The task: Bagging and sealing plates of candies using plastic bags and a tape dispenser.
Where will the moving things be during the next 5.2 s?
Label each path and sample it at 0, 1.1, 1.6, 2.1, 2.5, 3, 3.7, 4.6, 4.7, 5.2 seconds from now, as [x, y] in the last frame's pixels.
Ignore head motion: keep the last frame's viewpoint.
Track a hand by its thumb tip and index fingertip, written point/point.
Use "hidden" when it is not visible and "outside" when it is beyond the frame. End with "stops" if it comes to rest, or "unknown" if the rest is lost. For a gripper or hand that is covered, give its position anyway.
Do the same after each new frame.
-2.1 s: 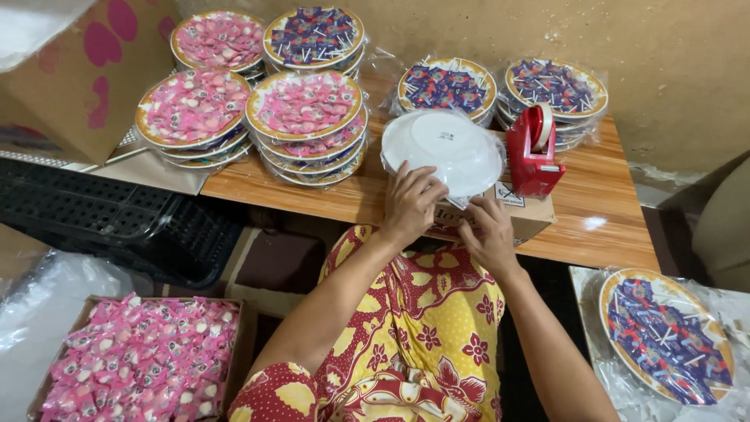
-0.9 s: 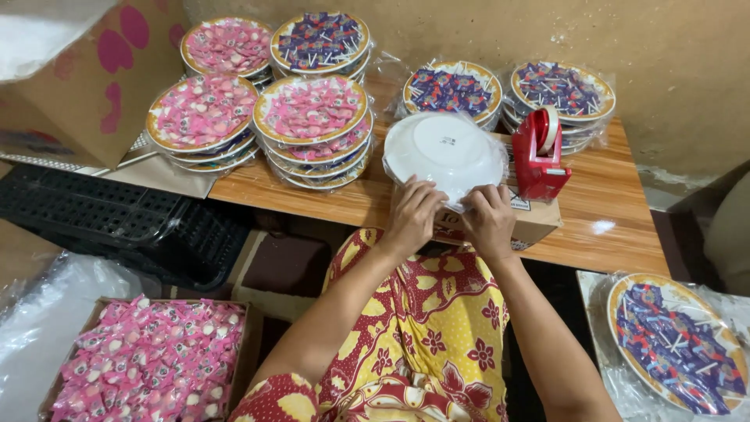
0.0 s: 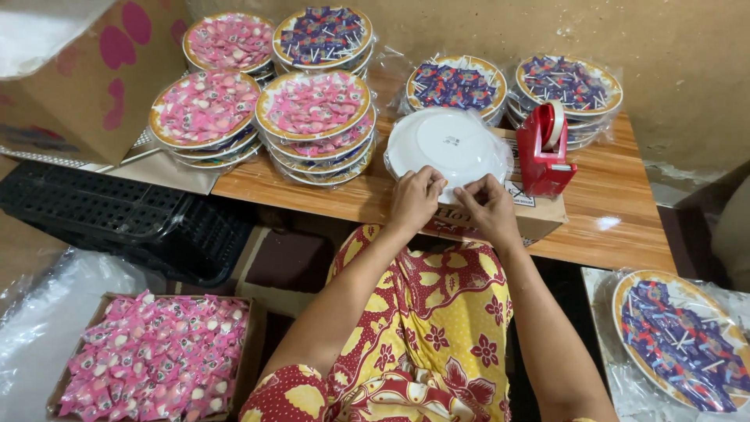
left hand: [442, 182]/[439, 185] [438, 186]/[433, 189] [439, 185]/[429, 189] [440, 183]/[443, 167] stops
right hand: [456, 194]/[466, 197] [454, 199]/[456, 196] [456, 193]/[465, 197] [458, 189]/[472, 195] [468, 187]/[477, 190] [561, 163]/[563, 165] [562, 167]/[566, 167] [557, 175]/[560, 177] [559, 175]/[559, 176] [561, 174]/[561, 183]

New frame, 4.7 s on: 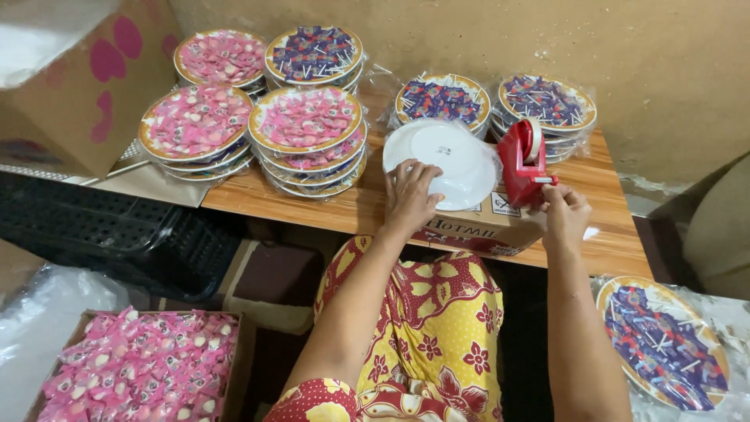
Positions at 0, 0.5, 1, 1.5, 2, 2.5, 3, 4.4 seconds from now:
right hand: [546, 188]/[547, 189] [548, 187]/[548, 196] [547, 188]/[546, 195] [484, 205]/[493, 205] [463, 201]/[459, 200] [452, 203]/[455, 203] [449, 201]/[461, 188] [450, 201]/[463, 188]

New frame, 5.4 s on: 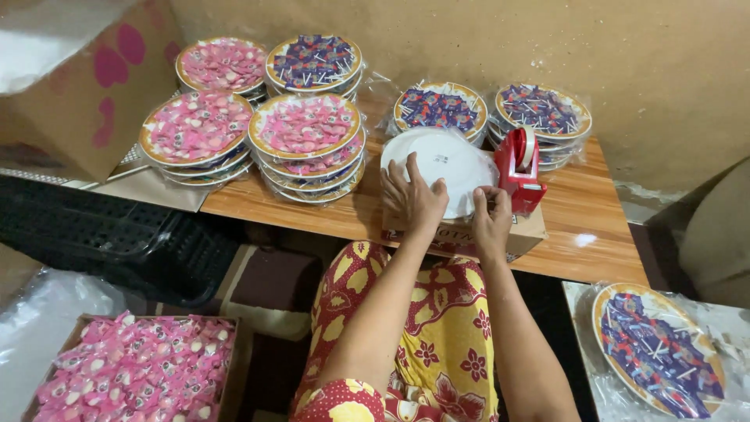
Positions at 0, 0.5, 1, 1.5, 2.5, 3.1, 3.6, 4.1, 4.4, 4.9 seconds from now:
bagged plate of purple lollipops: [438, 172] [441, 172] [441, 198] [442, 172] [411, 151] [441, 120] [465, 87] [457, 81] [452, 81] [537, 77]
left hand: [441, 181]/[413, 155] [432, 193]/[427, 177] [410, 220]/[440, 199] [404, 168]/[395, 152] [354, 155]/[348, 147] [358, 144]/[355, 147] [361, 127]/[350, 113] [378, 124]/[360, 114] [374, 119]/[339, 108] [392, 105]/[368, 93]
right hand: [476, 191]/[479, 192] [493, 215]/[497, 197] [519, 209]/[506, 200] [516, 187]/[496, 168] [486, 153]/[469, 158] [465, 159]/[458, 160] [468, 130]/[450, 120] [466, 114]/[456, 104] [482, 110]/[473, 98] [522, 126]/[509, 131]

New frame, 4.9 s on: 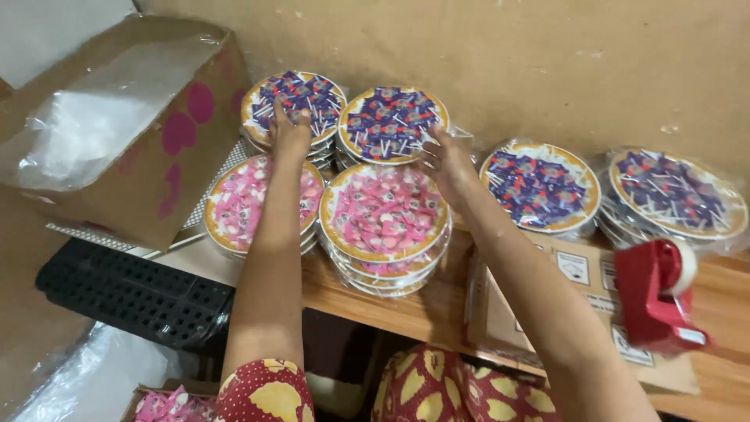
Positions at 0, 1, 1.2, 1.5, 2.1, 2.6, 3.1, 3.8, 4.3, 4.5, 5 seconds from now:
bagged plate of purple lollipops: [725, 345] [725, 345] [725, 345] [725, 345] [653, 326] [690, 334] [731, 341] outside [381, 355] [363, 298] [370, 295]
left hand: [304, 112]/[277, 99] [475, 142]/[461, 121] [509, 164]/[506, 159] [557, 220]/[550, 214] [565, 298]/[547, 275] [592, 312]/[580, 282] [589, 313]/[614, 270] [508, 309]/[538, 301] [401, 235]/[414, 221] [411, 239]/[424, 219] [390, 231]/[394, 198]
right hand: [438, 126]/[433, 130] [536, 137]/[519, 134] [559, 159]/[552, 152] [625, 215]/[630, 207] [681, 333]/[704, 332] [692, 344]/[706, 329] [688, 312]/[716, 307] [582, 216]/[567, 200] [482, 130]/[447, 149] [458, 133]/[440, 143] [421, 208]/[460, 172]

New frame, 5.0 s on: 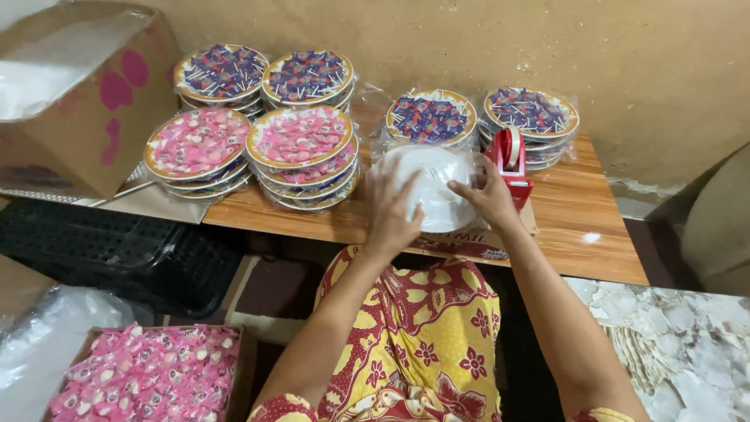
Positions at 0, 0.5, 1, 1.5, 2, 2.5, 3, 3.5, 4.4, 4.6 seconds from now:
bagged plate of purple lollipops: [428, 188] [402, 196] [385, 215] [388, 207] [393, 204] [394, 201] [403, 190] stops
left hand: [417, 203]/[423, 171] [383, 239]/[380, 230] [378, 258]/[375, 254] [365, 265]/[367, 263] [377, 258]/[374, 256] [362, 267]/[366, 247] [355, 268]/[366, 258] [358, 272]/[367, 263] [375, 240]/[354, 191] [364, 265]/[348, 213]
right hand: [445, 184]/[482, 156] [504, 243]/[506, 235] [510, 266]/[504, 265] [508, 301]/[514, 283] [446, 324]/[441, 312] [409, 233]/[402, 213] [406, 241]/[401, 181] [409, 237]/[408, 201] [483, 244]/[480, 247] [487, 273]/[485, 264]

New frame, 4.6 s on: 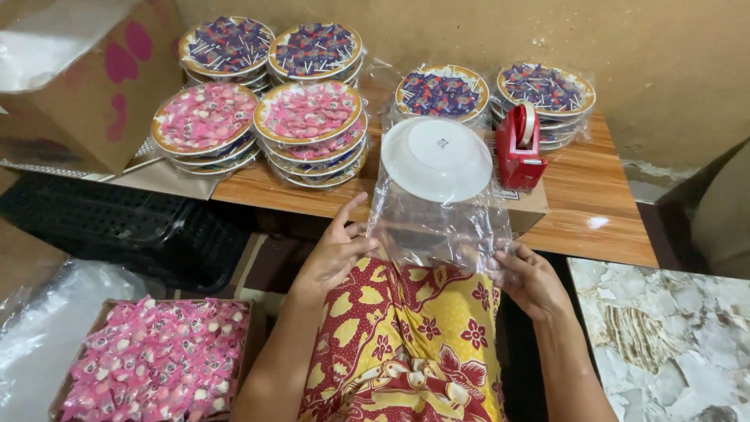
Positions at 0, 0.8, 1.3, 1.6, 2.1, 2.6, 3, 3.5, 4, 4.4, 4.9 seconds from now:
left hand: [380, 244]/[363, 193] [399, 181]/[406, 151] [430, 212]/[445, 201] [472, 308]/[481, 231] [439, 258]/[450, 234] [371, 243]/[358, 219] [415, 265]/[397, 222] [433, 244]/[429, 227] [393, 236]/[388, 217] [412, 245]/[420, 237] [427, 256]/[441, 249]
right hand: [502, 256]/[500, 247] [518, 237]/[516, 195] [497, 221]/[476, 209] [499, 226]/[487, 212] [484, 212]/[473, 200] [481, 215]/[470, 206] [482, 218]/[472, 204] [491, 207]/[476, 196] [463, 188]/[465, 179] [461, 177]/[474, 170] [428, 218]/[426, 191]

